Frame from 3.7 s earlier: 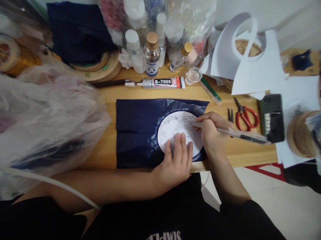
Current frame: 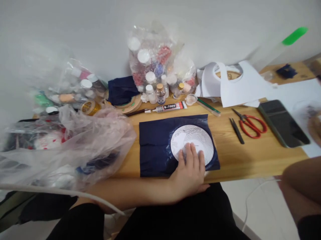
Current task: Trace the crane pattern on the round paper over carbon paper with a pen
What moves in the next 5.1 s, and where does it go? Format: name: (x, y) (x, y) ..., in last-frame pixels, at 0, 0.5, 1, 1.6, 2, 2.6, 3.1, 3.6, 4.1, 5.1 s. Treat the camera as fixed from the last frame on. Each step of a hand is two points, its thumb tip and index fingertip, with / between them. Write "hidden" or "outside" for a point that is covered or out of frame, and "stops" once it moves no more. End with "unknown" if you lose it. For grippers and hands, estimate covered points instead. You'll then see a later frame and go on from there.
translucent white pen: hidden hidden outside (236, 141) (232, 141) (232, 141) (233, 140) (234, 141) (235, 140) (237, 140)
left hand: (209, 184)/(202, 151) (210, 184)/(202, 151) (209, 183)/(202, 151) (212, 179)/(202, 151) (212, 177)/(202, 151) (208, 175)/(202, 151) (211, 177)/(202, 150) (212, 178)/(202, 150) stops

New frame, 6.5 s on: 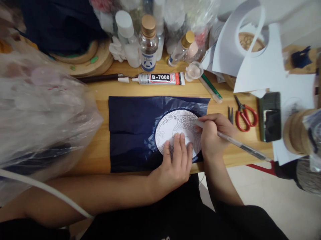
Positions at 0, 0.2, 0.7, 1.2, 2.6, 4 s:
right hand: (205, 123)/(198, 120) (209, 123)/(201, 120) (212, 124)/(204, 121) (212, 124)/(204, 121) (212, 126)/(204, 121) (208, 123)/(199, 121)

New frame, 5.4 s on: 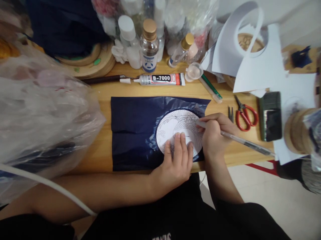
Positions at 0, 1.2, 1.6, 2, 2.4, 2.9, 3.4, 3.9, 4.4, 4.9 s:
translucent white pen: (234, 138) (234, 137) (234, 137) (257, 141) (236, 141) stops
right hand: (208, 123)/(200, 121) (208, 123)/(199, 121) (209, 123)/(200, 120) (232, 122)/(229, 121) (210, 124)/(202, 123) (208, 124)/(200, 122) (207, 124)/(199, 122) (208, 123)/(200, 122) (209, 123)/(201, 121) (211, 124)/(203, 120)

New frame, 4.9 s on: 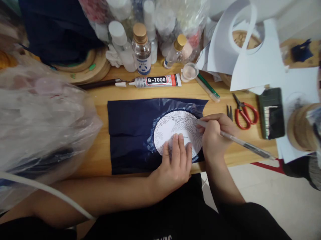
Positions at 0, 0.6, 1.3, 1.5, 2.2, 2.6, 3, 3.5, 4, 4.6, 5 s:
translucent white pen: (234, 139) (233, 139) (236, 138) (236, 139) (234, 140) (233, 139) (233, 138) (234, 138) (235, 139) (234, 139) (238, 133)
left hand: (190, 165)/(190, 143) (193, 170)/(189, 143) (193, 169)/(190, 144) (194, 170)/(190, 144) (187, 162)/(190, 143) (190, 164)/(190, 144) (188, 162)/(190, 143) (189, 164)/(190, 143) (187, 162)/(190, 143) (194, 170)/(190, 143) (192, 173)/(189, 144)
right hand: (208, 124)/(201, 121) (209, 123)/(201, 120) (212, 123)/(204, 121) (213, 124)/(205, 121) (208, 124)/(199, 122) (207, 124)/(198, 122) (208, 123)/(200, 121) (211, 124)/(201, 121) (209, 124)/(200, 122) (208, 124)/(198, 123) (213, 119)/(209, 120)

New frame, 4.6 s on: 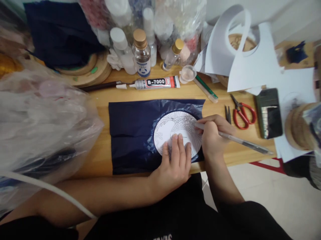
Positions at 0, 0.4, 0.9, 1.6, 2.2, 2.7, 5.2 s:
translucent white pen: (232, 138) (235, 132) (249, 135) (214, 127) (212, 130) stops
left hand: (194, 169)/(189, 143) (192, 173)/(189, 144) stops
right hand: (206, 124)/(197, 123) (212, 119)/(208, 120) (235, 123)/(228, 124) (216, 122)/(214, 113) (217, 125)/(208, 118) (228, 123)/(222, 119) unknown

